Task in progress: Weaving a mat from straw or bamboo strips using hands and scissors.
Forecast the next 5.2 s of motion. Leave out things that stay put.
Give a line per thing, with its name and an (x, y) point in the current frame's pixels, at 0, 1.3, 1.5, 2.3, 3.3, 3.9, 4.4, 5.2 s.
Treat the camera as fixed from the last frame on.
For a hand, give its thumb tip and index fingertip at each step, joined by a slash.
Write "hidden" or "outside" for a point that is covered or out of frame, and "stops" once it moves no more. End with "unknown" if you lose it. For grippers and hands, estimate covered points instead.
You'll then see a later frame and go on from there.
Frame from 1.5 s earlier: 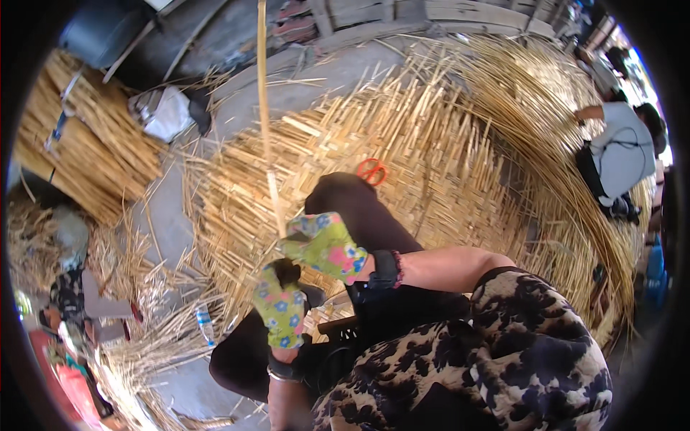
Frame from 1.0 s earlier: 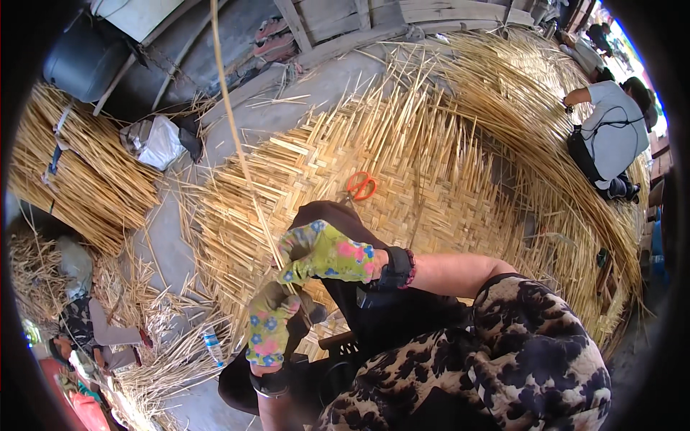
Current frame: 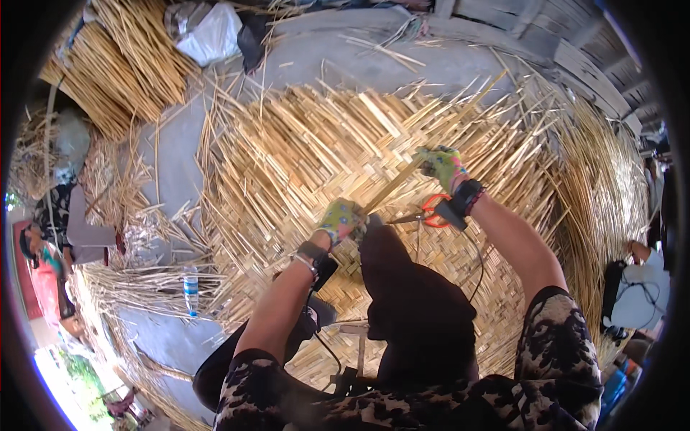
flat straw strip: (415, 165) (357, 167) (360, 167) (364, 141) (361, 139) (363, 138) (363, 139) (350, 136)
left hand: (365, 219)/(366, 219) (339, 169)/(336, 163) (340, 163)/(340, 163) (326, 157)/(317, 150) (336, 150)/(323, 146) (342, 139)/(337, 138) (334, 142)/(327, 143) (294, 157)/(303, 164)
right hand: (419, 156)/(416, 152) (365, 166)/(362, 166) (370, 163)/(363, 161) (358, 129)/(355, 129) (353, 129)/(349, 129) (359, 128)/(354, 127) (351, 131)/(348, 131) (347, 131)/(343, 127)

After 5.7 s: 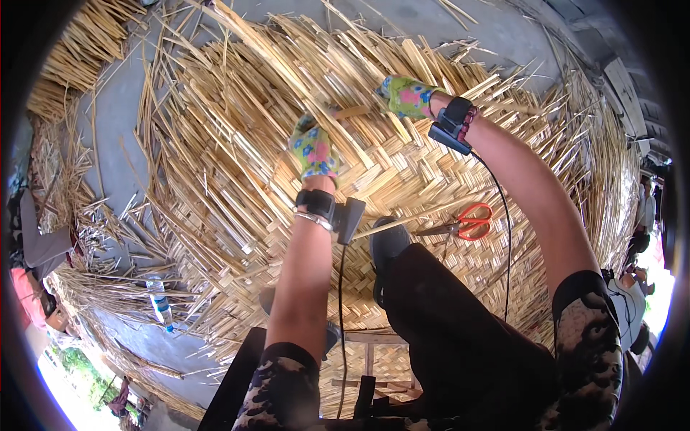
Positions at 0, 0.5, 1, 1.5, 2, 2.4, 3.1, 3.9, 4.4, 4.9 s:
flat straw strip: (386, 105) (414, 103) (420, 112) (444, 116) (426, 116) (450, 104) (441, 101) (461, 101) (486, 102) (470, 86)
left hand: (325, 113)/(317, 110) (337, 156)/(328, 151) (365, 155)/(340, 146) (394, 151)/(368, 149) (353, 144)/(330, 142) (413, 121)/(410, 120) (411, 112)/(401, 117) (401, 119)/(402, 109) (464, 116)/(465, 109) (466, 94)/(457, 97)
right hand: (390, 107)/(385, 101) (398, 111)/(406, 104) (399, 114)/(403, 109) (421, 110)/(421, 109) (415, 118)/(415, 119) (441, 106)/(422, 85) (422, 104)/(428, 89) (464, 89)/(455, 84) (493, 113)/(489, 108) (458, 98)/(456, 95)

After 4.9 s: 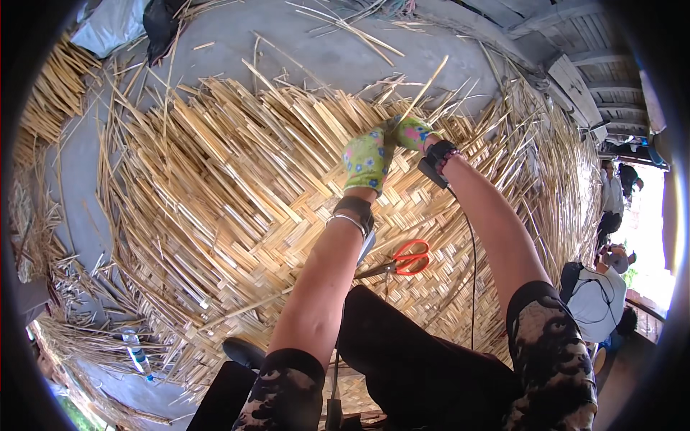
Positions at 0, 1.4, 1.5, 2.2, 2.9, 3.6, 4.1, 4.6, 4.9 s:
orange-handled scissors: (395, 263) (395, 263) (395, 263) (395, 263) (395, 263) (396, 265) (364, 295) (128, 318) (144, 264)
thin straw strip: hidden hidden hidden hidden (186, 263) (73, 291) hidden hidden (43, 261)
left hand: (388, 137)/(381, 140) (350, 173)/(334, 152) (335, 179)/(312, 162) (223, 260)/(212, 256) (178, 255)/(174, 244) (55, 296)/(49, 271) (36, 313)/(30, 293) (42, 314)/(41, 296) (38, 261)/(42, 249)
right hand: (388, 137)/(387, 133) (372, 143)/(382, 110) (364, 144)/(377, 112) (290, 249)/(272, 232) (375, 280)/(367, 267) (404, 266)/(398, 251) (360, 311)/(358, 273) (139, 317)/(117, 281) (151, 263)/(151, 241)

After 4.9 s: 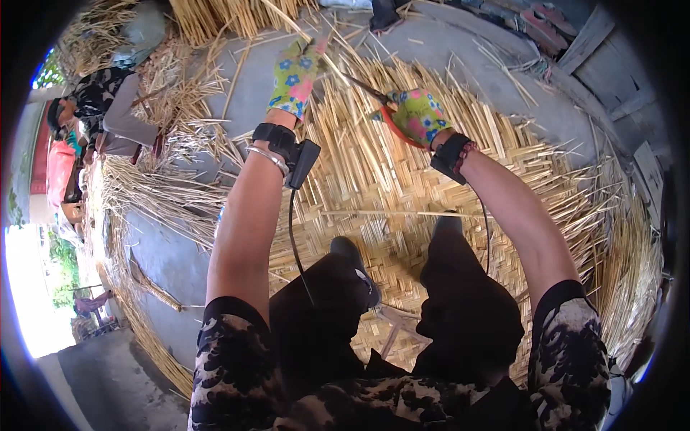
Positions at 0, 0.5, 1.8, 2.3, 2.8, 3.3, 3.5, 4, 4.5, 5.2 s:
orange-handled scissors: (387, 106) (430, 192) (460, 215) (478, 252) (492, 282) stops
long thin straw strip: (410, 213) (410, 213) (410, 213) (410, 213) (410, 213) (410, 213) (410, 213) (410, 213) (410, 213) (428, 213)
thin straw strip: (315, 48) (338, 149) (377, 67) (466, 127) (418, 107) (422, 109) (432, 114) (434, 114) (410, 116) (373, 105)
short straw strip piece: hidden (382, 110) (402, 60) (489, 127) (485, 106) (458, 114) (464, 119) (461, 119) hidden hidden
left hand: (318, 43)/(316, 45) (338, 161)/(332, 160) (377, 116)/(376, 115) (458, 217)/(449, 208) (430, 157)/(427, 164) (432, 150)/(431, 144) (434, 160)/(437, 158) (432, 163)/(436, 165) (426, 146)/(426, 151) (435, 211)/(434, 208)
right hand: (387, 111)/(392, 103) (426, 180)/(416, 179) (458, 225)/(461, 218) (453, 244)/(448, 231) (463, 175)/(460, 172) (453, 168)/(453, 167) (453, 173)/(453, 168) (450, 166)/(451, 162) (455, 162)/(449, 152) (424, 214)/(420, 206)

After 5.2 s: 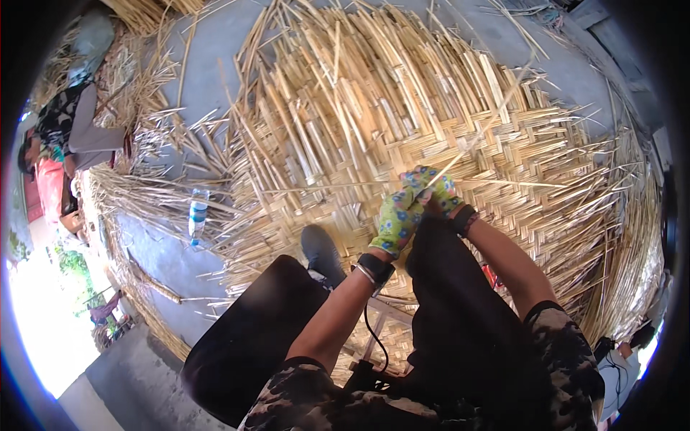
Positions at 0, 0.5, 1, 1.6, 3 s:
long thin straw strip: (415, 192) (403, 231) (408, 287) hidden (206, 373)
left hand: (421, 194)/(421, 189) (390, 219)/(388, 218) (363, 260)/(367, 251) (328, 277)/(325, 269) (248, 360)/(240, 338)
right hand: (411, 192)/(406, 183) (421, 218)/(414, 205) (448, 252)/(442, 242) (565, 202)/(562, 198) (279, 381)/(286, 374)

